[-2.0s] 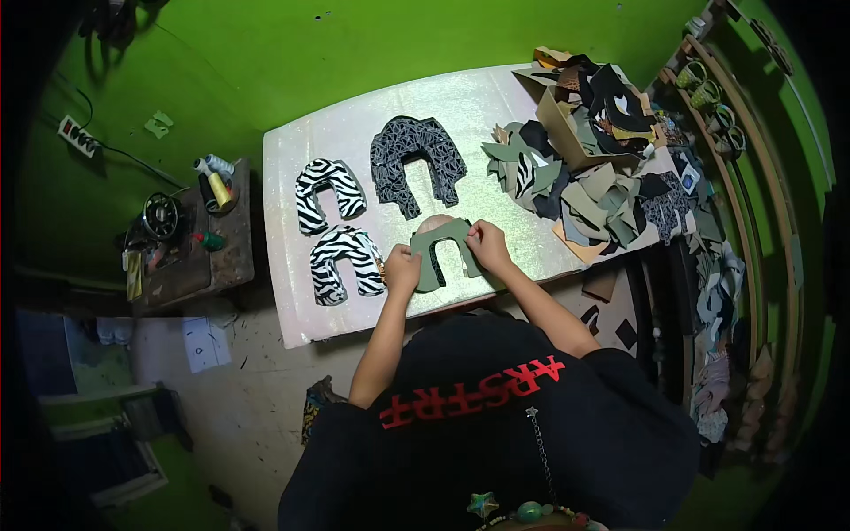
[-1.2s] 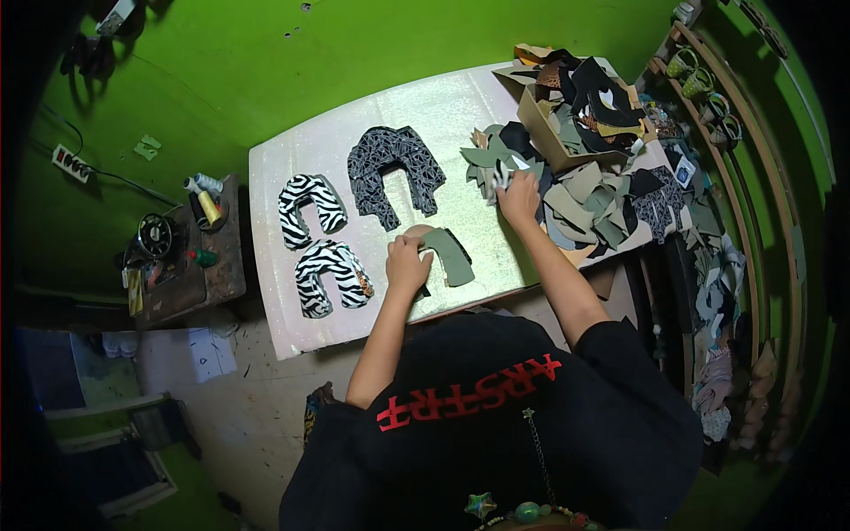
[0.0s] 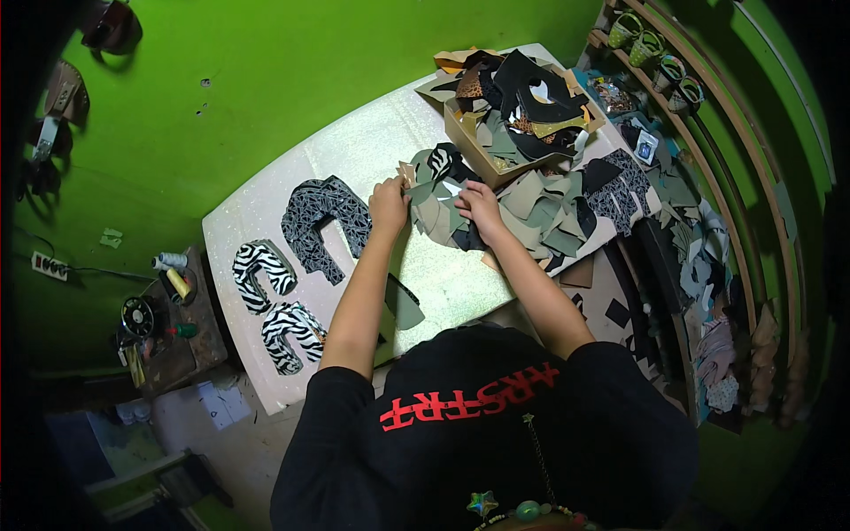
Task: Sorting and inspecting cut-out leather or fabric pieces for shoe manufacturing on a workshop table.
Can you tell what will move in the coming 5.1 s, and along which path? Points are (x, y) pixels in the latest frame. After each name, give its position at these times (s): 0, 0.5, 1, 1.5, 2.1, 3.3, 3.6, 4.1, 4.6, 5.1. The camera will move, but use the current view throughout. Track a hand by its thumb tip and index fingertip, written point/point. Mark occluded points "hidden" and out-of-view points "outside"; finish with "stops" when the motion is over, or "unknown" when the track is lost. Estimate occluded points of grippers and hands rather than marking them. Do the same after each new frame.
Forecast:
small olive green curved piece: (432, 206) (410, 227) (376, 280) (346, 303) (351, 304) (356, 299) (356, 301) (356, 298) (365, 297) (376, 297)
left hand: (409, 200)/(406, 185) (411, 223)/(410, 217) (379, 268)/(391, 257) (360, 290)/(364, 284) (354, 300)/(356, 300) (360, 298)/(342, 292) (370, 300)/(348, 284) (373, 294)/(358, 274) (373, 293)/(358, 271) (394, 284)/(376, 257)
right hand: (462, 191)/(465, 184) (422, 204)/(420, 204) (402, 267)/(393, 253) (419, 232)/(430, 217) (382, 283)/(391, 281) (388, 274)/(399, 257) (390, 286)/(403, 266) (390, 291)/(392, 263) (400, 286)/(411, 258) (457, 277)/(465, 256)

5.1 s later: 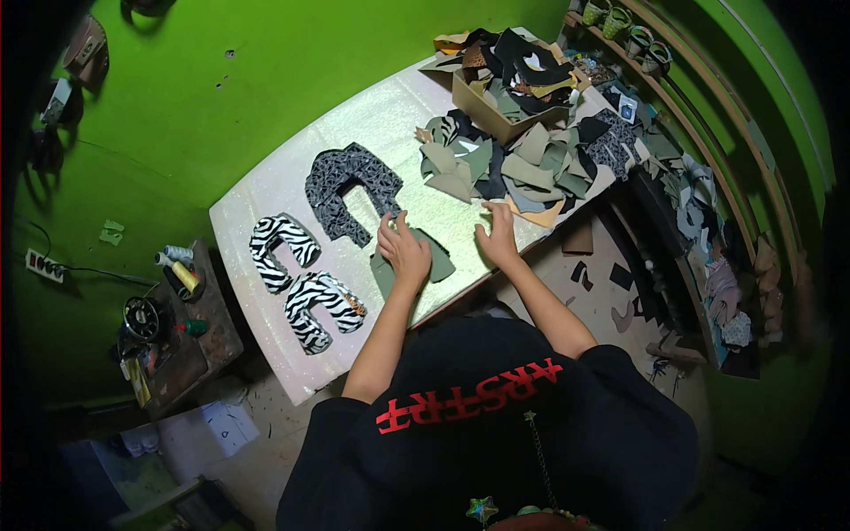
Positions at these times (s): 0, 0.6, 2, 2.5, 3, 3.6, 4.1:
olive U-shaped cutout with beige backing: (529, 170) (529, 170) (541, 111) (514, 144) (428, 184) (397, 243) (398, 241)
left hand: (420, 242)/(401, 215) (504, 184)/(502, 169) (463, 144)/(467, 144) (494, 155)/(477, 136) (407, 190)/(404, 188) (380, 274)/(374, 271) (384, 267)/(383, 264)
right hand: (480, 228)/(486, 206) (553, 158)/(560, 143) (553, 116)/(553, 101) (525, 145)/(515, 115) (458, 203)/(454, 193) (422, 238)/(425, 232) (421, 239)/(425, 230)

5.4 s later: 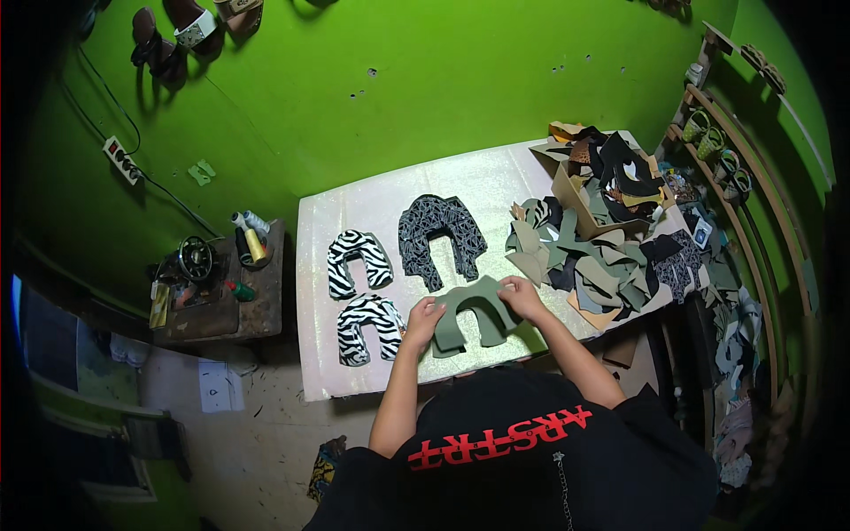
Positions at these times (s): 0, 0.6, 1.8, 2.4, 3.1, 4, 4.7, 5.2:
small olive green curved piece: hidden hidden (530, 259) (530, 259) (487, 282) (456, 300) (463, 299) (468, 299)
left hand: (446, 306)/(445, 302) (440, 329)/(428, 314) (455, 321)/(447, 294) (455, 315)/(443, 289) (494, 307)/(482, 276) (452, 311)/(448, 298) (442, 314)/(442, 299) (496, 282)/(494, 264)
right hand: (498, 294)/(498, 288) (496, 312)/(494, 294) (480, 311)/(483, 294) (496, 281)/(508, 259) (477, 286)/(488, 277) (468, 302)/(468, 297) (475, 301)/(486, 290) (550, 276)/(552, 269)

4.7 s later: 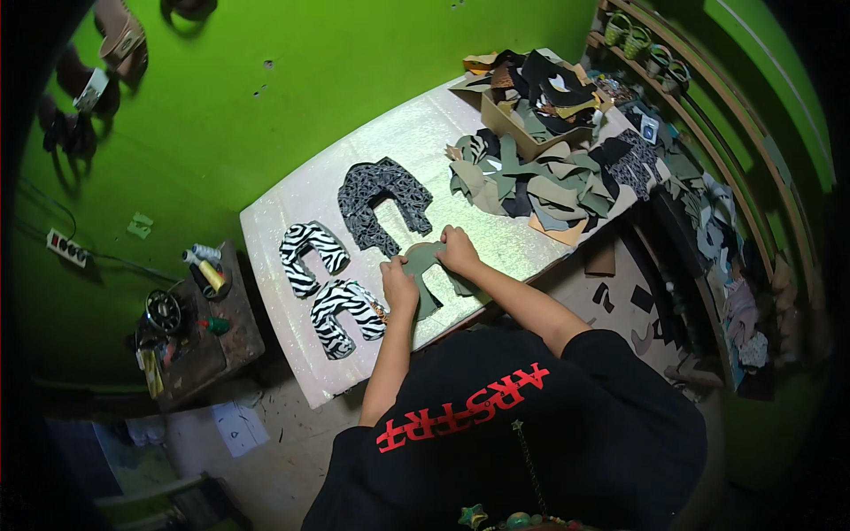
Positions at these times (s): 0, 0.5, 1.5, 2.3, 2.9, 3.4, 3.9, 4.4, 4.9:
black leather U-shaped cutout: (545, 74) (545, 74) (545, 74) (534, 79) (558, 76) (555, 100) (549, 110) stops
small black curved piece: hidden hidden (593, 164) (593, 164) (593, 164) (593, 164) (618, 176) (624, 157) (622, 174)
left hand: (408, 278)/(403, 262) (450, 229)/(442, 211) (546, 156)/(544, 139) (553, 173)/(545, 145) (551, 117)/(515, 91) (552, 131)/(543, 129) (546, 143)/(536, 138) stops
right hand: (437, 255)/(444, 240) (502, 207)/(503, 199) (603, 134)/(601, 131) (556, 90)/(558, 71) (584, 69)/(582, 65) (600, 207)/(612, 196) (621, 183)/(625, 187) (629, 166)/(633, 162) (635, 173)/(631, 171)

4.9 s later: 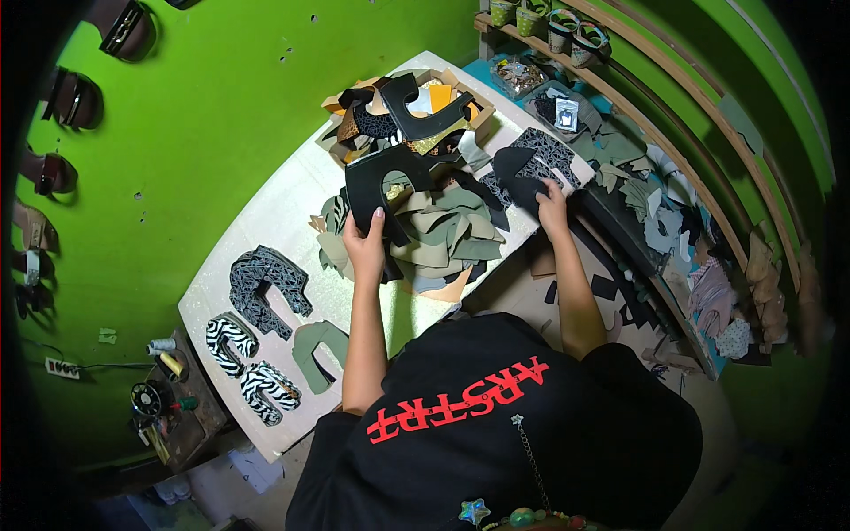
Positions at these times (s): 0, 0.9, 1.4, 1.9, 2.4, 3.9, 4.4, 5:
black leather U-shaped cutout: (382, 169) (379, 171) (378, 169) (370, 172) (339, 184) (257, 274) (257, 271) (246, 291)
small black curved piece: (523, 190) (513, 210) (515, 193) (500, 202) (464, 224) (303, 279) (302, 277) (280, 290)
left hand: (378, 210)/(373, 202) (376, 212)/(372, 204) (376, 210)/(370, 203) (370, 212)/(364, 206) (342, 225)/(338, 217) (265, 316)/(254, 313) (266, 288)/(241, 276) (285, 294)/(287, 289)
right hand: (540, 186)/(536, 183) (512, 195)/(518, 193) (528, 186)/(543, 173) (494, 185)/(500, 176) (450, 218)/(451, 203) (287, 263)/(294, 255) (285, 257)/(302, 248) (267, 267)/(276, 264)

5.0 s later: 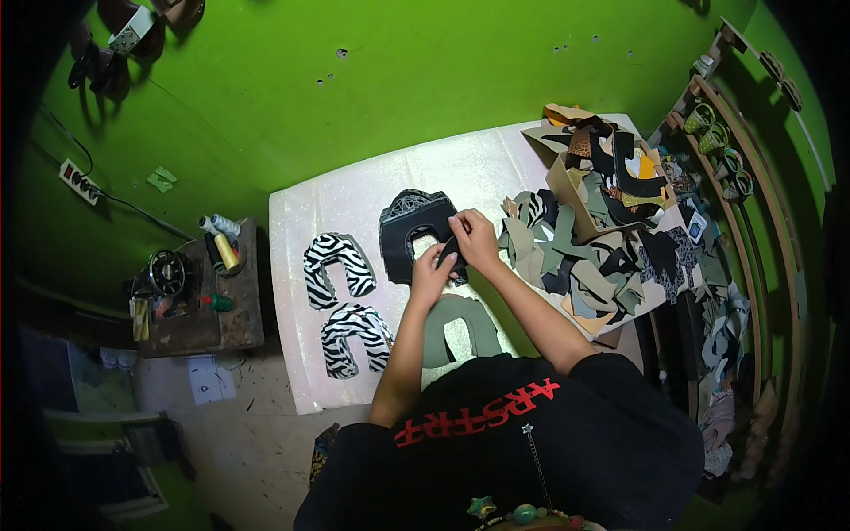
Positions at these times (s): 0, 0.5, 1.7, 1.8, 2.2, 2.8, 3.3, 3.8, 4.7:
small black curved piece: (450, 250) (424, 223) (425, 213) (417, 209) stops
glossy black U-shaped cutout: (627, 170) (627, 170) (627, 170) (627, 170) (627, 170) (619, 164) (634, 151) (534, 193) (414, 218)
left hand: (454, 256)/(454, 251) (406, 237)/(400, 232) (418, 249)/(410, 237) (436, 252)/(429, 240) (524, 242)/(521, 227) (599, 246)/(603, 229) (605, 240)/(602, 227) (524, 216)/(521, 207) (386, 261)/(377, 248)
right hand: (454, 220)/(459, 222) (443, 222)/(450, 217) (459, 221)/(460, 219) (474, 222)/(474, 220) (572, 213)/(573, 210) (623, 199)/(629, 177) (627, 190)/(638, 166) (547, 240)/(564, 194) (449, 222)/(458, 214)

